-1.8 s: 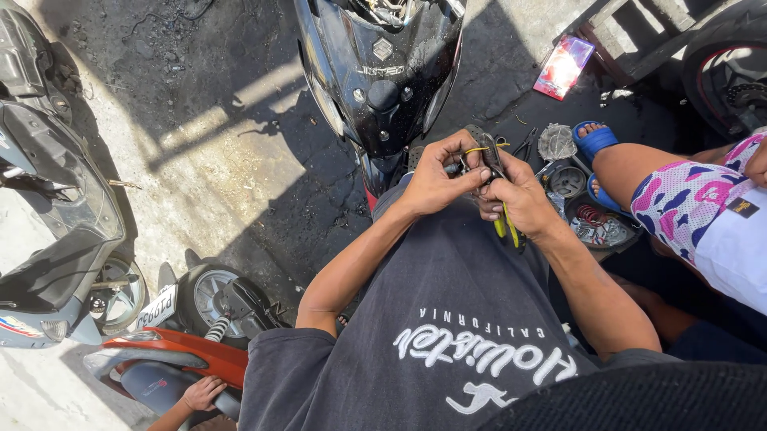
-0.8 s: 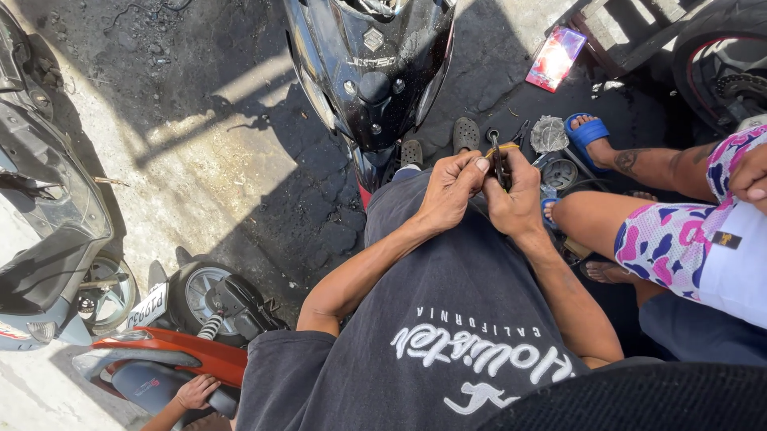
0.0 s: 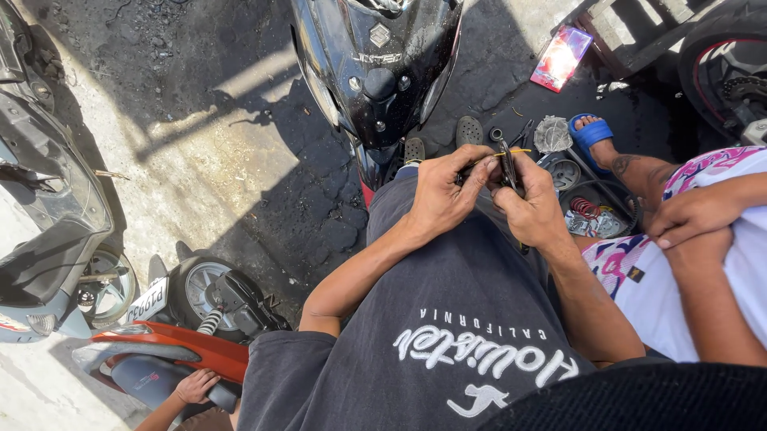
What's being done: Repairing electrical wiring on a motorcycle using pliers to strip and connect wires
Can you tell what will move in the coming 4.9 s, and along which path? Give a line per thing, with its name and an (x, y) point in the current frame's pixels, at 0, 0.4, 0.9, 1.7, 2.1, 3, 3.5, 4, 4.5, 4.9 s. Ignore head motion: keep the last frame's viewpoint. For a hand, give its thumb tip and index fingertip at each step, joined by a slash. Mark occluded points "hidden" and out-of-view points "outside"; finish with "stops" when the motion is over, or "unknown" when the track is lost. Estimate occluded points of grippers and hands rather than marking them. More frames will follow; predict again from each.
yellow-handled wire stripper pliers: (509, 177) (509, 179) (506, 185) (505, 186) (505, 190) (507, 185) (504, 190) (501, 194) (500, 197) (499, 200)
thin yellow wire: (485, 156) (468, 162) (461, 163) (461, 164) (481, 162) (488, 174) (486, 179) (482, 182) (479, 185) (468, 189)
left hand: (489, 159)/(498, 157) (488, 161)/(496, 159) (482, 170)/(489, 164) (484, 175)/(490, 168) (484, 166)/(495, 168) (486, 175)/(484, 193) (484, 184)/(482, 201) (480, 192)/(474, 201) (481, 185)/(481, 200) (480, 189)/(481, 198)
right hand: (500, 185)/(495, 175) (495, 189)/(491, 179) (492, 198)/(489, 189) (492, 192)/(488, 191) (494, 197)/(492, 188) (495, 195)/(494, 191) (496, 187)/(488, 180) (483, 209)/(487, 195) (487, 209)/(485, 206) (484, 213)/(487, 216)

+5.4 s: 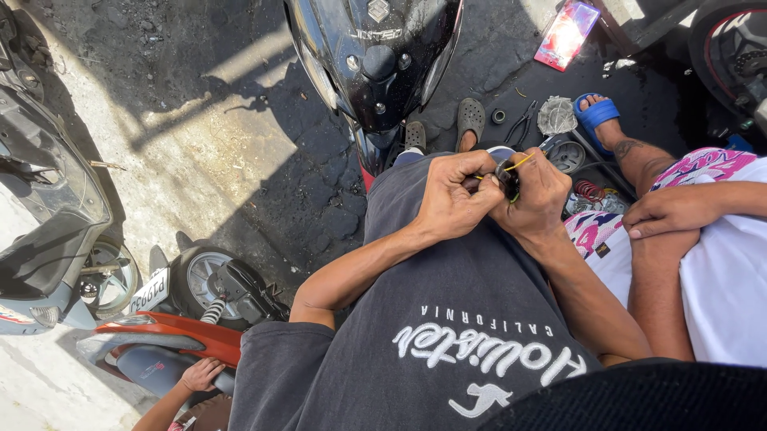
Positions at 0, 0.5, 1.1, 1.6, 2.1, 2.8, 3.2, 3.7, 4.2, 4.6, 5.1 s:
yellow-handled wire stripper pliers: (509, 182) (509, 182) (521, 177) (522, 176) (522, 175) (523, 195) (513, 175) (512, 184) (645, 207) (533, 159) (494, 159)
thin yellow wire: (479, 177) (475, 164) (502, 162) (503, 157) (502, 157) (486, 160) (478, 156) (479, 153) (408, 145) (460, 165) (458, 152)
left hand: (491, 178)/(492, 190) (487, 162)/(485, 174) (504, 164)/(509, 180) (506, 159)/(514, 172) (506, 160)/(515, 171) (501, 164)/(498, 176) (486, 160)/(487, 171) (488, 158)/(489, 167) (412, 151)/(411, 159) (452, 137)/(459, 148) (451, 113)/(465, 119)
right hand: (497, 171)/(507, 164) (493, 190)/(489, 185) (502, 186)/(507, 185) (496, 187)/(506, 186) (498, 186)/(507, 187) (503, 219)/(508, 205) (496, 165)/(508, 157) (499, 172)/(505, 169) (654, 196)/(714, 196) (507, 149)/(509, 120) (455, 161)/(450, 147)

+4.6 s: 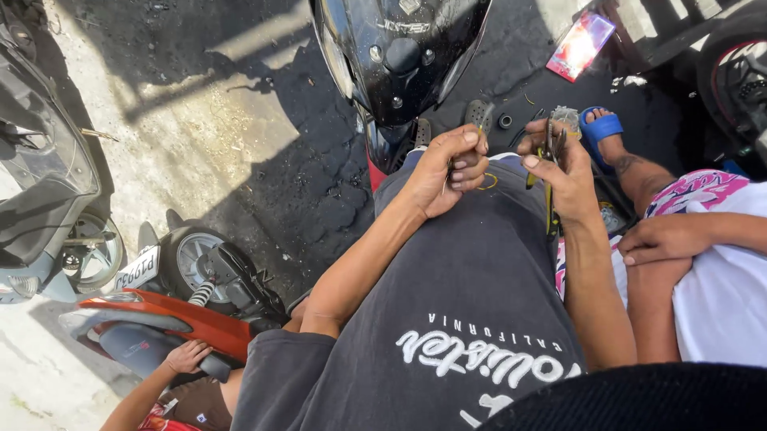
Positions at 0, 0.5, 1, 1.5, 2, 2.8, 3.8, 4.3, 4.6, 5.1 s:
yellow-handled wire stripper pliers: (551, 168) (519, 164) (497, 176) (542, 177) (543, 168) (548, 171) (572, 179) (544, 169) (534, 184) (563, 173)
thin yellow wire: (482, 168) (480, 154) (479, 129) (458, 131) (449, 124) (475, 161) (475, 165) (492, 170) (457, 106) (467, 110)
small black diodes with metal leads: hidden hidden hidden hidden (516, 142) (518, 158) (512, 171) (522, 144) (523, 133) (496, 139)
left hand: (476, 139)/(482, 150) (477, 114)/(490, 122) (483, 123)/(497, 108) (463, 105)/(479, 90) (492, 150)/(508, 135) (503, 158)/(501, 162) (493, 174)/(487, 174) (502, 155)/(499, 154) (502, 140)/(504, 146) (504, 175)/(502, 177)
right hand: (526, 155)/(531, 126) (478, 163)/(475, 148) (465, 162)/(472, 158) (519, 148)/(516, 141) (510, 148)/(513, 136) (510, 163)/(514, 151) (538, 176)/(543, 148) (522, 145)/(527, 147) (508, 151)/(511, 151) (522, 151)/(522, 155)

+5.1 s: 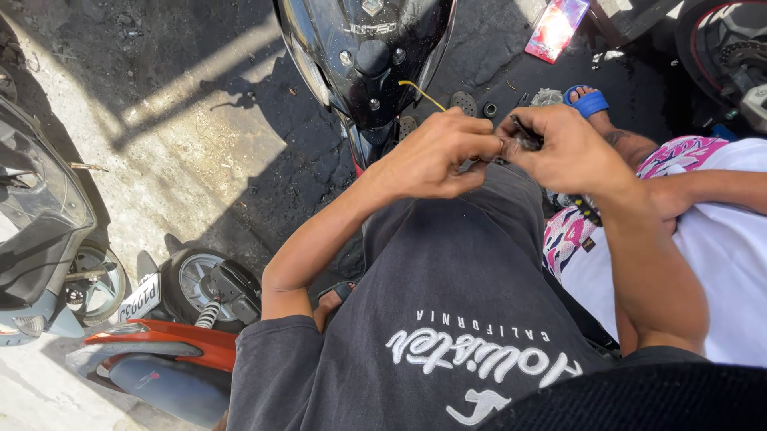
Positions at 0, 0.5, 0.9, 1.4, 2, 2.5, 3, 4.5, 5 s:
yellow-handled wire stripper pliers: (542, 156) (530, 139) (537, 146) (523, 140) (528, 140) (539, 152) (522, 159) (527, 164) (530, 124)
thin yellow wire: (436, 104) (432, 130) (437, 132) (390, 118) (443, 145) (439, 164) (445, 106) (421, 88) (443, 127)
small black diodes with metal leads: (470, 130) (447, 138) (478, 129) (476, 140) (474, 151) hidden hidden hidden hidden
left hand: (481, 165)/(479, 167) (434, 141)/(429, 138) (458, 135)/(454, 138) (464, 147)/(460, 152) (470, 154)/(459, 154) (471, 138)/(462, 146) (469, 177)/(463, 175) (459, 161)/(452, 168) (461, 136)/(456, 137)
right hand: (498, 139)/(500, 143) (539, 101)/(498, 115) (482, 161)/(479, 139) (475, 135)/(475, 132) (479, 147)/(476, 139) (485, 147)/(478, 139) (473, 149)/(475, 155) (473, 158)/(467, 164) (486, 129)/(467, 129)

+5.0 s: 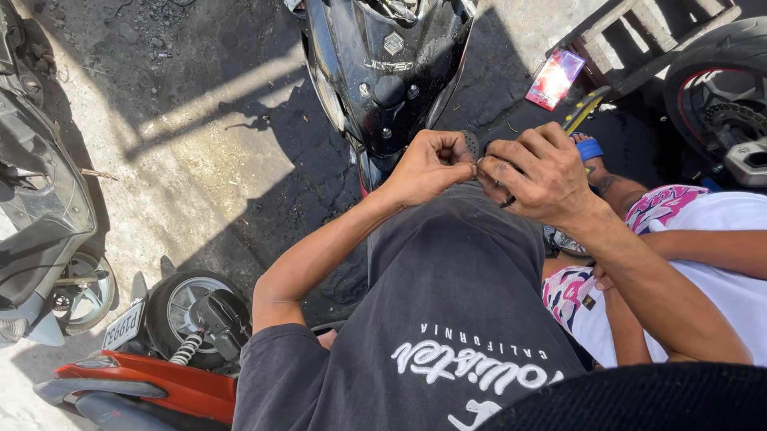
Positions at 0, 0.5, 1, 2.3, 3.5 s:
yellow-handled wire stripper pliers: (539, 162) (542, 196) (538, 170) (528, 241) hidden
thin yellow wire: (458, 160) (445, 129) (457, 172) (511, 157) (450, 155)
left hand: (474, 169)/(469, 170) (475, 193)/(468, 199) (474, 174)/(466, 176) (488, 202)/(502, 200) (448, 165)/(445, 167)
right hand: (499, 164)/(481, 162) (488, 179)/(492, 192) (481, 170)/(482, 164) (484, 207)/(492, 205) unknown

